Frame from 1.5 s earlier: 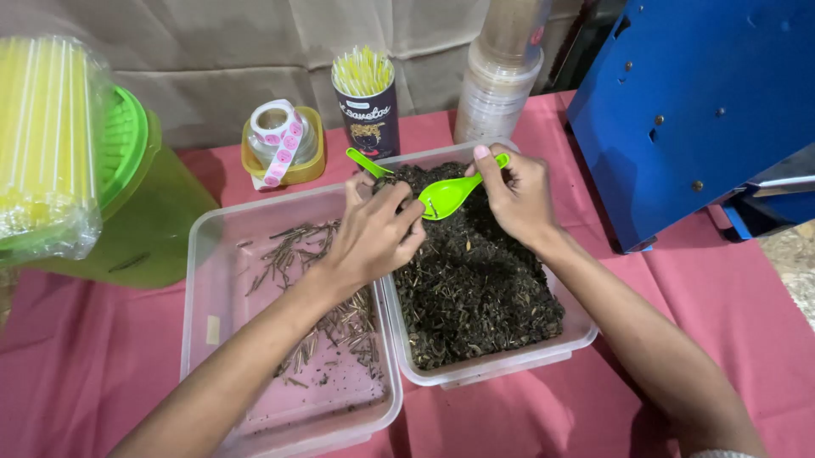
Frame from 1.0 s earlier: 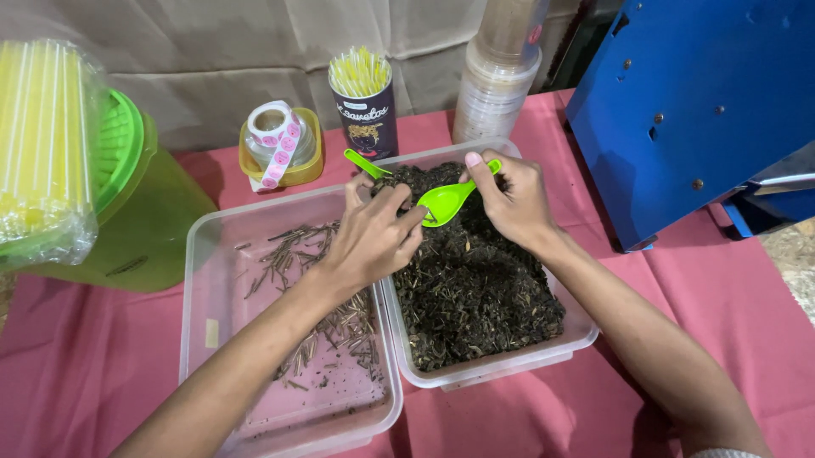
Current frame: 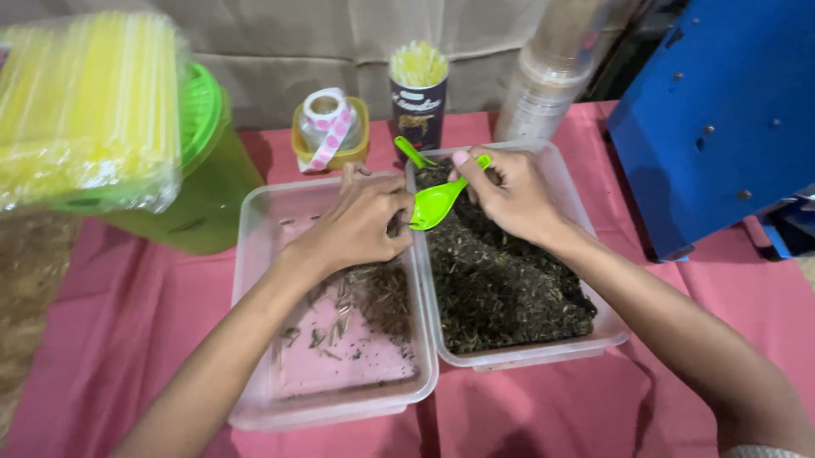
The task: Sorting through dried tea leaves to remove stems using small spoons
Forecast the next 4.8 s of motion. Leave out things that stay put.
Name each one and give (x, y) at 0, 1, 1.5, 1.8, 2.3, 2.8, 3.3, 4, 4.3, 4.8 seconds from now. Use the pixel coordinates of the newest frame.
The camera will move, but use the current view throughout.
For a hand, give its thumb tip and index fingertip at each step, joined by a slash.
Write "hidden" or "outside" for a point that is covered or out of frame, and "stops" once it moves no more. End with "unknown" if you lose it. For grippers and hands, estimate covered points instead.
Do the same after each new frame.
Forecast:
green plastic spoon: (443, 198) (516, 165) (533, 164) (550, 183) (542, 239) (535, 253) (508, 271) (526, 239) (530, 231) (555, 203)
left hand: (407, 232)/(398, 222) (458, 217)/(459, 211) (463, 209)/(459, 203) (463, 209)/(462, 201) (462, 205)/(463, 201) (459, 208)/(457, 204) (459, 205)/(455, 203) (457, 198)/(457, 195) (472, 210)/(475, 200) (473, 220)/(480, 194)
right hand: (458, 156)/(463, 189) (517, 146)/(526, 151) (532, 140)/(539, 145) (543, 143)/(552, 146) (510, 202)/(530, 225) (502, 210)/(531, 240) (489, 243)/(515, 260) (519, 196)/(528, 224) (532, 195)/(536, 216) (553, 177)/(564, 203)

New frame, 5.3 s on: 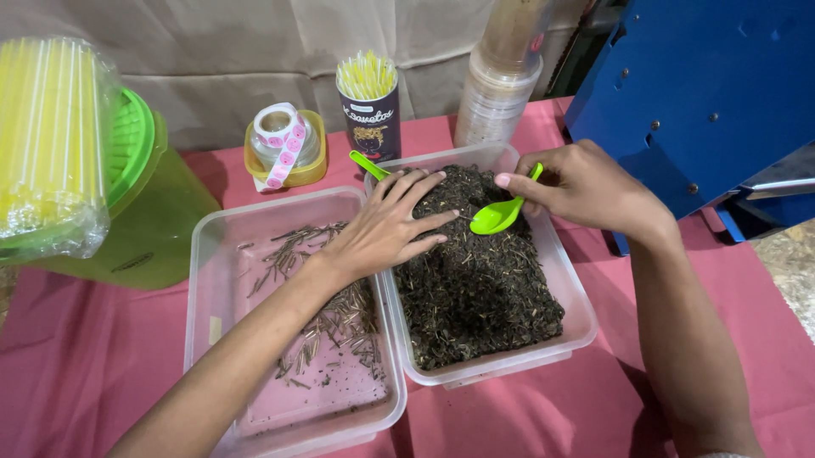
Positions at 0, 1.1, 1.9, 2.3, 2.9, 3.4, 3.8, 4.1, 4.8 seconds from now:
green plastic spoon: (506, 209) (479, 192) (473, 202) (396, 209) (434, 176) (492, 141) (506, 148) (505, 180) (499, 193)
left hand: (445, 240)/(450, 217) (433, 226)/(442, 194) (428, 234)/(435, 228) (352, 247)/(360, 239) (381, 224)/(381, 217) (423, 213)/(419, 209) (437, 219)/(443, 202) (447, 229)/(452, 211) (451, 237)/(455, 212)
right hand: (503, 184)/(515, 202) (500, 158)/(498, 179) (489, 159)/(494, 184) (410, 195)/(406, 186) (452, 181)/(436, 171) (505, 132)/(502, 121) (502, 127)/(514, 124) (507, 142)/(520, 165) (501, 155)/(517, 170)

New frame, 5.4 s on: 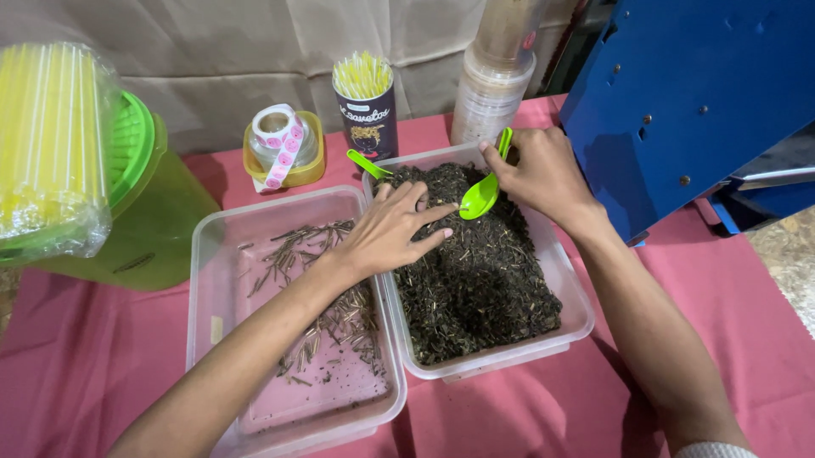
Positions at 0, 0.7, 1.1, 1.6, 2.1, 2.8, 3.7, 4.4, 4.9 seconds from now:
green plastic spoon: (485, 187) (482, 187) (477, 193) (472, 176) (471, 183) (471, 187) stops
left hand: (449, 237)/(452, 211) (441, 230)/(443, 214) (444, 237)/(445, 218) (434, 218)/(438, 200) (436, 221)/(439, 210) (434, 225)/(437, 213) (432, 229)/(443, 217) (429, 229)/(446, 208) (427, 231)/(439, 223)
right hand: (487, 152)/(501, 169) (486, 151)/(496, 165) (476, 159)/(487, 176) (482, 132)/(484, 154) (478, 138)/(483, 164) (477, 144)/(485, 170) stops

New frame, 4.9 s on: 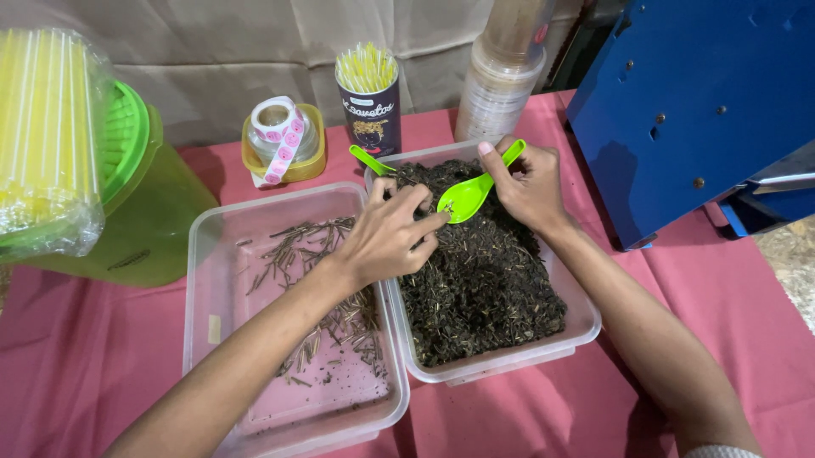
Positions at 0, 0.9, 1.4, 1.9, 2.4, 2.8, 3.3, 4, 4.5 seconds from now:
green plastic spoon: (475, 190) (474, 189) (470, 190) (474, 182) (476, 181) (471, 181) (386, 226) (482, 236) (483, 249)
left hand: (431, 230)/(443, 223) (426, 223)/(445, 205) (422, 214)/(442, 194) (423, 211)/(442, 194) (425, 216)/(448, 195) (435, 222)/(440, 215) (353, 267)/(357, 260) (426, 260)/(419, 243) (436, 259)/(436, 241)
right hand: (481, 143)/(489, 170) (480, 144)/(488, 170) (478, 178)/(495, 197) (487, 157)/(498, 177) (491, 134)/(490, 160) (482, 138)/(481, 161) (387, 192)/(389, 213) (459, 216)/(486, 235) (462, 236)/(488, 252)

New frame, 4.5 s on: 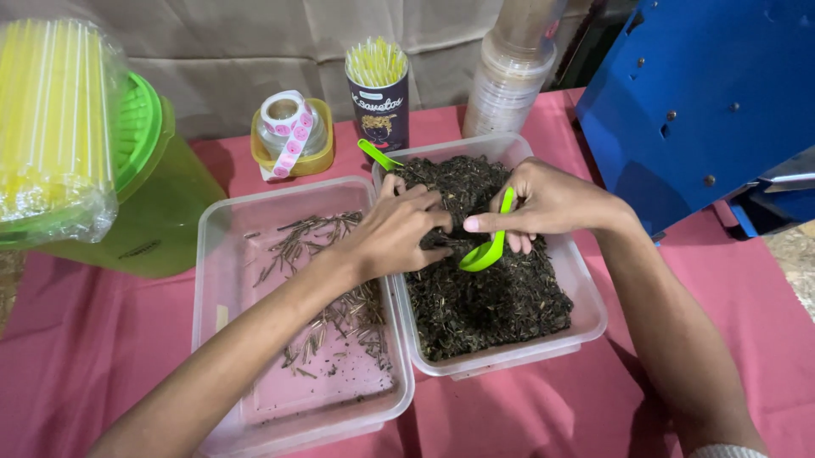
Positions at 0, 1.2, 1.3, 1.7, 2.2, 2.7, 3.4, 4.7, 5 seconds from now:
green plastic spoon: (493, 243) (500, 193) (498, 195) (496, 192) (495, 186) (495, 194) (483, 210) (480, 224) (483, 221)
left hand: (444, 254)/(445, 236) (433, 221)/(439, 214) (433, 220)/(443, 209) (434, 223)/(445, 211) (435, 226)/(449, 210) (427, 225)/(433, 221) (425, 223)/(424, 227) (426, 234)/(418, 234) (432, 239)/(431, 239)
right hand: (472, 230)/(497, 247) (494, 173)/(514, 191) (492, 175)/(515, 192) (490, 168)/(512, 191) (491, 162)/(503, 184) (494, 166)/(504, 192) (479, 184)/(492, 207) (472, 197)/(489, 218) (475, 194)/(489, 215)

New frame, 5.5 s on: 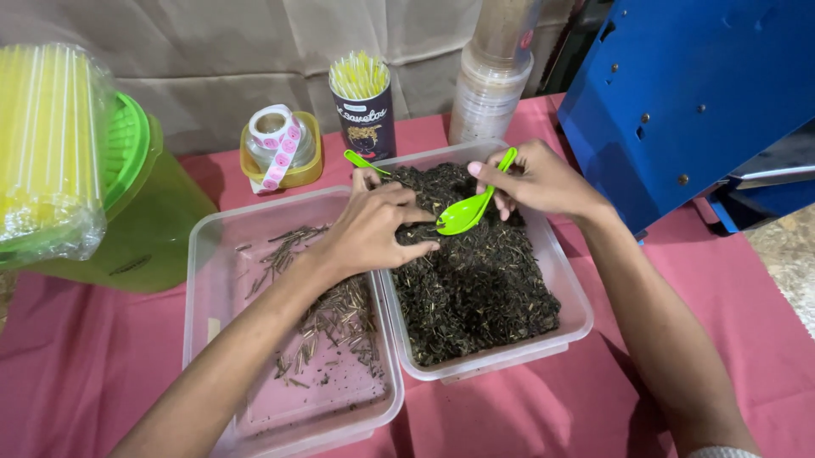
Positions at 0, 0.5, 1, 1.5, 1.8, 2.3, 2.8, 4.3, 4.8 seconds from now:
green plastic spoon: (472, 205) (474, 205) (469, 202) (455, 198) (440, 207) (361, 238) (450, 168) (487, 165) (503, 186)
left hand: (428, 245)/(431, 224) (431, 238)/(433, 226) (426, 232)/(431, 230) (419, 225)/(417, 218) (402, 234)/(412, 228) (335, 269)/(349, 257) (399, 256)/(400, 222) (420, 207)/(430, 199) (421, 211)/(429, 206)
right hand: (473, 169)/(481, 199) (477, 169)/(487, 198) (476, 182)/(479, 201) (462, 181)/(463, 201) (445, 178)/(446, 201) (366, 241)/(355, 235) (455, 166)/(456, 158) (491, 142)/(500, 148) (498, 158)/(514, 171)

